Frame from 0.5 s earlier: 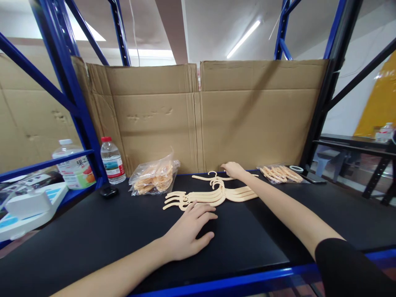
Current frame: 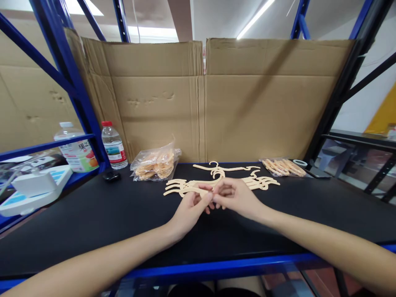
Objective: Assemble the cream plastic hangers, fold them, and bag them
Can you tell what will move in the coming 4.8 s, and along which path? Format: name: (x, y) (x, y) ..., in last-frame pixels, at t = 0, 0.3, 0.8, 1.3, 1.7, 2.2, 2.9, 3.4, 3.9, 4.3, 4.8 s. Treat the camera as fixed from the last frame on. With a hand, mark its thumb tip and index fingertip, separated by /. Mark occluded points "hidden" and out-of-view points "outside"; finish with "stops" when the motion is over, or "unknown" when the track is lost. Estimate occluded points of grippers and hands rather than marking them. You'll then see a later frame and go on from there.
cream folding hanger: (218, 169) (217, 169) (219, 159) (235, 171) (238, 173) (237, 177) (236, 180) (235, 175) (228, 183) (226, 187) (228, 182)
cream hanger end piece: (197, 191) (184, 183) (179, 179) (173, 178) (181, 178) (182, 179) (182, 179) (169, 185) hidden hidden hidden
cream folding hanger: (224, 186) (224, 186) (224, 186) (224, 186) (224, 186) (224, 186) (224, 186) (224, 186) (224, 186) (224, 186) (229, 178)
left hand: (215, 195)/(215, 195) (201, 183)/(198, 190) (201, 186)/(198, 187) (193, 187)/(190, 186) (194, 186)/(191, 188) (196, 193)/(193, 193) (197, 195)/(190, 195) (195, 190)/(187, 191) (217, 244)/(223, 244) (210, 226)/(214, 200) (212, 192)/(209, 178)
right hand: (212, 199)/(215, 196) (222, 168)/(217, 167) (225, 162)/(225, 162) (239, 178)/(235, 177) (240, 178)/(237, 179) (241, 181)/(237, 182) (241, 185)/(235, 187) (238, 180)/(235, 180) (233, 185)/(229, 182) (230, 189)/(227, 188) (230, 187)/(234, 173)

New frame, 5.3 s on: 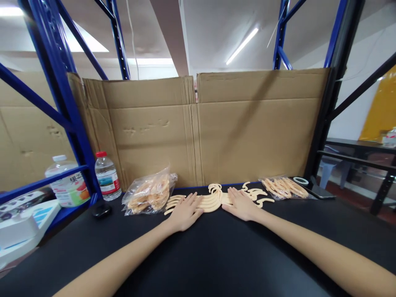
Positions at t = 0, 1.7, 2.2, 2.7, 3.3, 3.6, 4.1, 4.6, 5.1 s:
left hand: (203, 210)/(202, 197) (198, 208)/(204, 208) (196, 224)/(203, 222) (196, 228)/(203, 223) (203, 234)/(207, 229) (203, 233)/(204, 227) (193, 218)/(190, 211) (200, 218)/(191, 199) (197, 214)/(198, 208)

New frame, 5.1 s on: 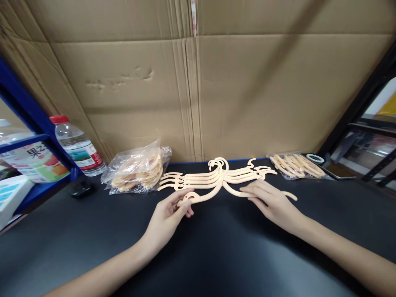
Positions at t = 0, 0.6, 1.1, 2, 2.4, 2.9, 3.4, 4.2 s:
cream folding hanger: (222, 181) (222, 180) (221, 177) (223, 205) (222, 234) (224, 236) (225, 236) (215, 226)
left hand: (194, 201)/(195, 190) (191, 198)/(190, 189) (189, 197)/(189, 189) (192, 199)/(187, 198) (209, 217)/(207, 213) (215, 222)/(215, 214) (215, 220)/(214, 214) (206, 221)/(210, 209)
right hand: (251, 196)/(242, 194) (257, 185)/(258, 183) (257, 187)/(249, 183) (255, 185)/(253, 185) (237, 214)/(229, 200) (230, 223)/(236, 224) (232, 220)/(229, 204) (231, 228)/(219, 201)

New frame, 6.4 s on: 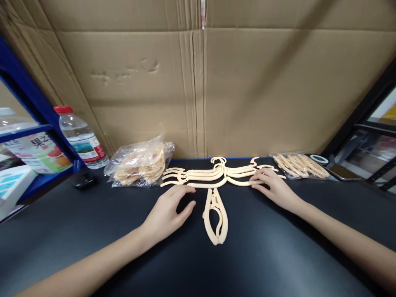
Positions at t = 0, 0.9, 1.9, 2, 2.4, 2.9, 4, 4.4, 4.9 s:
cream folding hanger: (226, 178) (240, 157) (223, 174) (223, 176) (222, 176) (222, 204) (223, 221) (223, 223) (230, 219)
left hand: (192, 202)/(196, 193) (190, 195)/(181, 179) (188, 188)/(187, 184) (188, 188)/(186, 183) (188, 187)/(186, 183) (190, 188)/(188, 186) (215, 216)/(215, 200) (214, 212)/(215, 202) (212, 215)/(216, 200)
right hand: (252, 184)/(249, 183) (265, 173)/(264, 171) (263, 180)/(258, 177) (263, 180)/(258, 177) (263, 180)/(258, 177) (257, 186)/(254, 175) (239, 238)/(221, 212) (243, 251)/(225, 223) (245, 232)/(226, 215)

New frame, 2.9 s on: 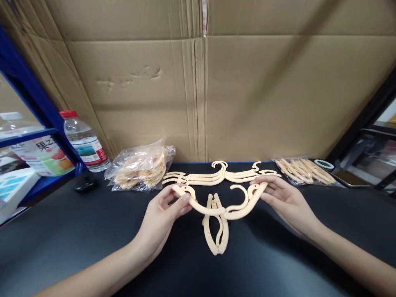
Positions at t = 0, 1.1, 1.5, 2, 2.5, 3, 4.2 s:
cream folding hanger: (216, 229) (216, 229) (216, 229) (216, 229) (213, 222) (213, 219) (205, 217)
cream folding hanger: (224, 212) (224, 231) (225, 233) (232, 228) (237, 217) (238, 221) (231, 216)
left hand: (191, 195)/(189, 192) (216, 225)/(217, 208) (216, 221)/(216, 210) (214, 224)/(217, 207) (213, 250)/(229, 238) (211, 245)/(225, 233) (188, 207)/(196, 206)
right hand: (261, 193)/(257, 181) (242, 250)/(222, 221) (247, 265)/(227, 233) (248, 244)/(228, 224) (241, 231)/(230, 215) (237, 254)/(228, 217) (257, 187)/(249, 177)

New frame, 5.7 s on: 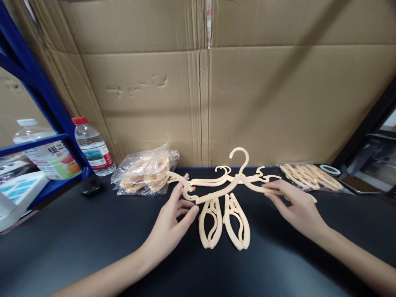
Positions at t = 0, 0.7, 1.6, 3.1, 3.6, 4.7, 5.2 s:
cream folding hanger: (239, 178) (230, 181) (229, 177) (232, 223) (229, 227) (255, 212) (257, 213)
left hand: (196, 206)/(189, 179) (193, 200)/(194, 185) (193, 196)/(194, 187) (219, 228)/(217, 199) (218, 224)/(217, 200) (220, 243)/(229, 217) (233, 288)/(243, 236)
right hand: (269, 193)/(264, 189) (266, 197)/(257, 191) (266, 196)/(263, 182) (254, 251)/(236, 214) (257, 267)/(237, 222) (262, 215)/(246, 205) (256, 217)/(247, 212)

